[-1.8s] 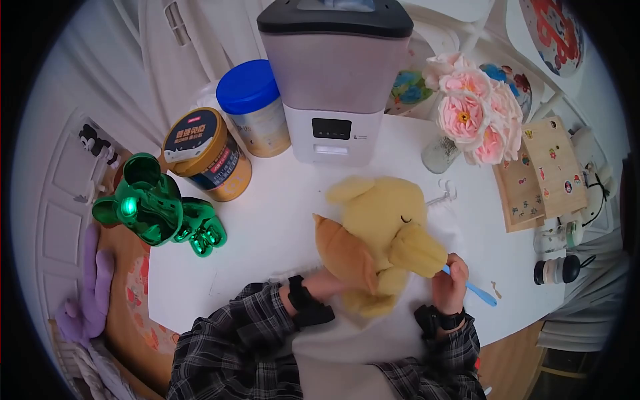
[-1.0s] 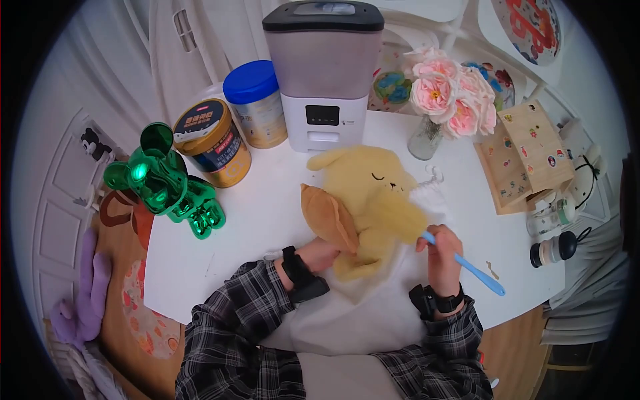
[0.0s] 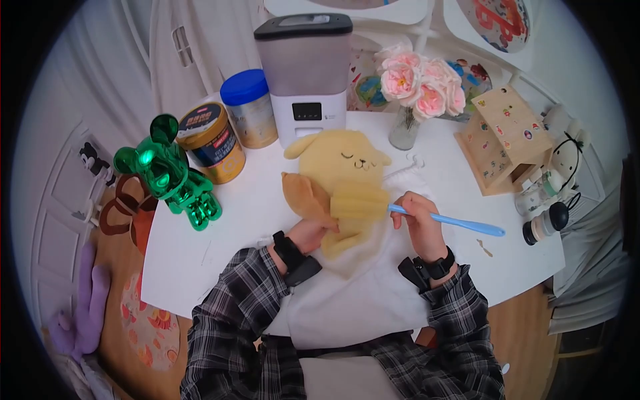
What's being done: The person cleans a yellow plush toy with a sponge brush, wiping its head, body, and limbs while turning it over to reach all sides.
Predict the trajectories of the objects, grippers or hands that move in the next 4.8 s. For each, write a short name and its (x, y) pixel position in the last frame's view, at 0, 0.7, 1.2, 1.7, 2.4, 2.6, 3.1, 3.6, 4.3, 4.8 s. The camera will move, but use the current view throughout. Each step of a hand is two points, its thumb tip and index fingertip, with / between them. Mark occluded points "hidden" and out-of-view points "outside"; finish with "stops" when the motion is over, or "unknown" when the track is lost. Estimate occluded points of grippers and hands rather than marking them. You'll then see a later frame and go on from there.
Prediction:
yellow sponge brush with blue handle: (402, 210) (408, 212) (410, 216) (418, 214) (403, 215) (417, 212) (415, 210) (412, 209) (396, 232) (402, 228)
left hand: (340, 227)/(349, 206) (339, 213)/(348, 201) (334, 212)/(342, 200) (322, 194)/(345, 191) (328, 198)/(347, 195) (327, 199)/(347, 196) unknown
right hand: (409, 202)/(401, 215) (415, 201)/(406, 216) (417, 200)/(411, 215) (418, 197)/(413, 211) (409, 202)/(403, 219) (418, 201)/(408, 215) (415, 203)/(409, 219) (413, 204)/(405, 217) (399, 217)/(393, 236) (408, 214)/(400, 237)

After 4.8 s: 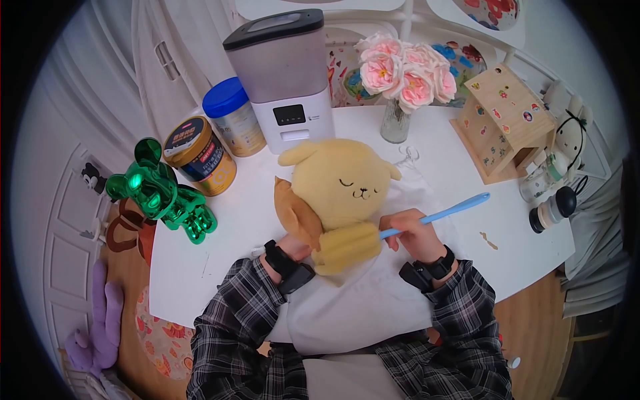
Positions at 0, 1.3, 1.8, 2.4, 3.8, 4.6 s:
yellow plush dog toy: hidden (330, 198) (338, 195) (329, 190) (384, 195) (359, 197)
yellow sponge brush with blue handle: (393, 231) (392, 223) (399, 206) (390, 204) (452, 174) (439, 176)
white drawstring cloth bag: (361, 282) (361, 282) (361, 282) (361, 282) (344, 280) (345, 290)
right hand: (397, 216)/(392, 240) (399, 207)/(392, 232) (404, 195)/(385, 216) (397, 195)/(374, 194) (457, 171)/(462, 202) (438, 178)/(439, 209)

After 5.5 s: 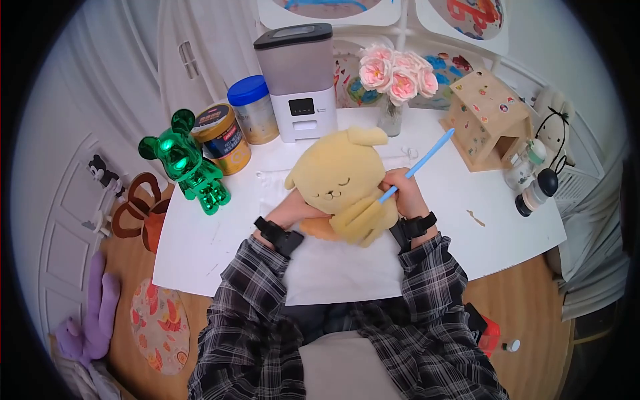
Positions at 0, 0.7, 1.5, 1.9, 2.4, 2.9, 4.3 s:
yellow plush dog toy: (338, 180) (328, 172) (334, 170) (340, 171) (340, 186) (346, 179) (363, 192)
yellow sponge brush with blue handle: (387, 195) (387, 170) (417, 159) (378, 192) (393, 174) (410, 163) (425, 168)
left hand: (334, 211)/(334, 177) (326, 187)/(318, 172) (329, 187)/(322, 173) (330, 192)/(324, 177) (335, 196)/(326, 177) (337, 197)/(327, 177) (342, 202)/(337, 174)
right hand: (387, 174)/(394, 193) (398, 162)/(380, 161) (424, 157)/(410, 151) (389, 184)/(376, 186) (402, 165)/(390, 164) (418, 155)/(404, 155) (431, 153)/(418, 161)

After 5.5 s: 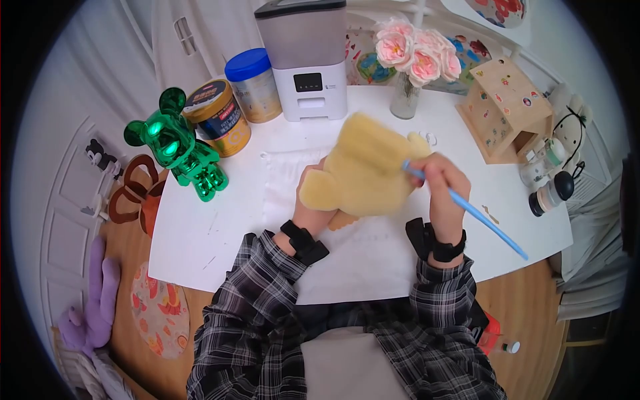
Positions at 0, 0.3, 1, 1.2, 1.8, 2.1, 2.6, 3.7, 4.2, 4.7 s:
yellow plush dog toy: (360, 182) (338, 150) (338, 146) (341, 149) (350, 152) (351, 151) (342, 149) (348, 159) (342, 157) (335, 149)
yellow sponge brush with blue handle: (418, 173) (454, 156) (383, 182) (380, 184) (353, 197) (361, 191) (375, 195) (402, 165) stops
left hand: (352, 188)/(344, 162) (333, 171)/(333, 159) (337, 178)/(339, 163) (342, 180)/(343, 166) (344, 187)/(339, 167) (346, 187)/(341, 167) (338, 183)/(343, 171) (355, 183)/(350, 163) (347, 180)/(346, 165) (341, 177)/(342, 163)
right hand: (439, 162)/(423, 165) (467, 151)/(450, 147) (380, 189)/(371, 181) (378, 190)/(365, 186) (353, 200)/(342, 201) (359, 197)/(345, 200) (380, 185)/(363, 192) (411, 164)/(393, 163) (389, 176)/(385, 170) (384, 176)/(383, 165)

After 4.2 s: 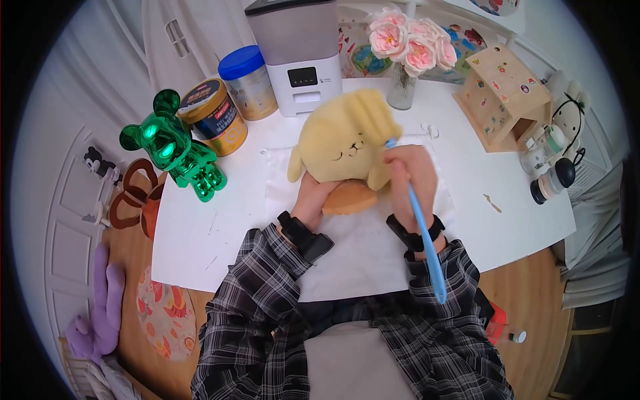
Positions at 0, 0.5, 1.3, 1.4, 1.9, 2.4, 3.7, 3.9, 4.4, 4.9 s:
yellow plush dog toy: (340, 150) (332, 143) (348, 143) (348, 142) (340, 145) (338, 146) (336, 143) (334, 142) (327, 140) (314, 136)
yellow sponge brush with blue handle: (397, 160) (399, 159) (348, 203) (352, 191) (371, 180) (380, 171) (384, 170) (369, 171) (394, 172) (399, 163)
left hand: (345, 173)/(345, 158) (339, 171)/(340, 156) (342, 175)/(338, 158) (339, 177)/(339, 163) (344, 174)/(344, 160) (343, 173)/(341, 157) (340, 170)/(342, 157) (336, 170)/(339, 157) (323, 168)/(333, 158) (318, 166)/(328, 155)
right hand: (388, 167)/(384, 161) (384, 168)/(381, 157) (339, 215)/(339, 210) (347, 202)/(343, 197) (367, 185)/(357, 177) (366, 178)/(361, 169) (374, 172)/(367, 165) (364, 174)/(359, 169) (387, 165)/(379, 162) (400, 162)/(390, 159)

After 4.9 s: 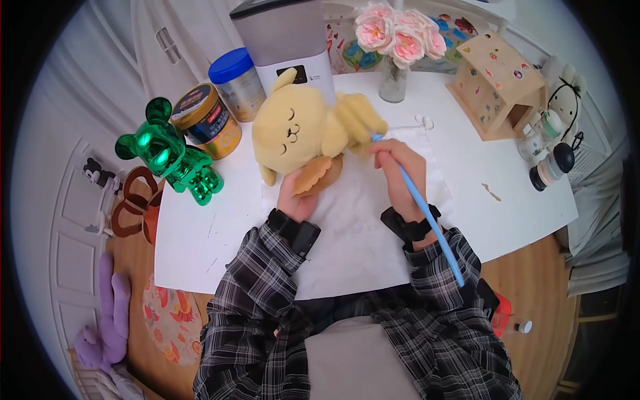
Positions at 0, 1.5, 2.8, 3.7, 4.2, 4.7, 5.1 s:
yellow plush dog toy: (305, 134) (286, 131) (341, 180) (327, 188) (336, 180) (325, 167) (325, 170)
yellow sponge brush with blue handle: (389, 155) (429, 140) (427, 136) (362, 166) (393, 117) (366, 114) (350, 122)
left hand: (310, 163)/(319, 151) (303, 156)/(314, 145) (310, 142)/(331, 135) (323, 155)/(334, 145) (320, 152)/(333, 142) (312, 147)/(333, 142) (319, 151)/(334, 147)
right hand: (389, 154)/(380, 152) (441, 132)/(419, 115) (438, 136)/(413, 128) (354, 179)/(353, 166) (375, 140)/(379, 128) (352, 143)/(354, 125) (346, 149)/(348, 130)

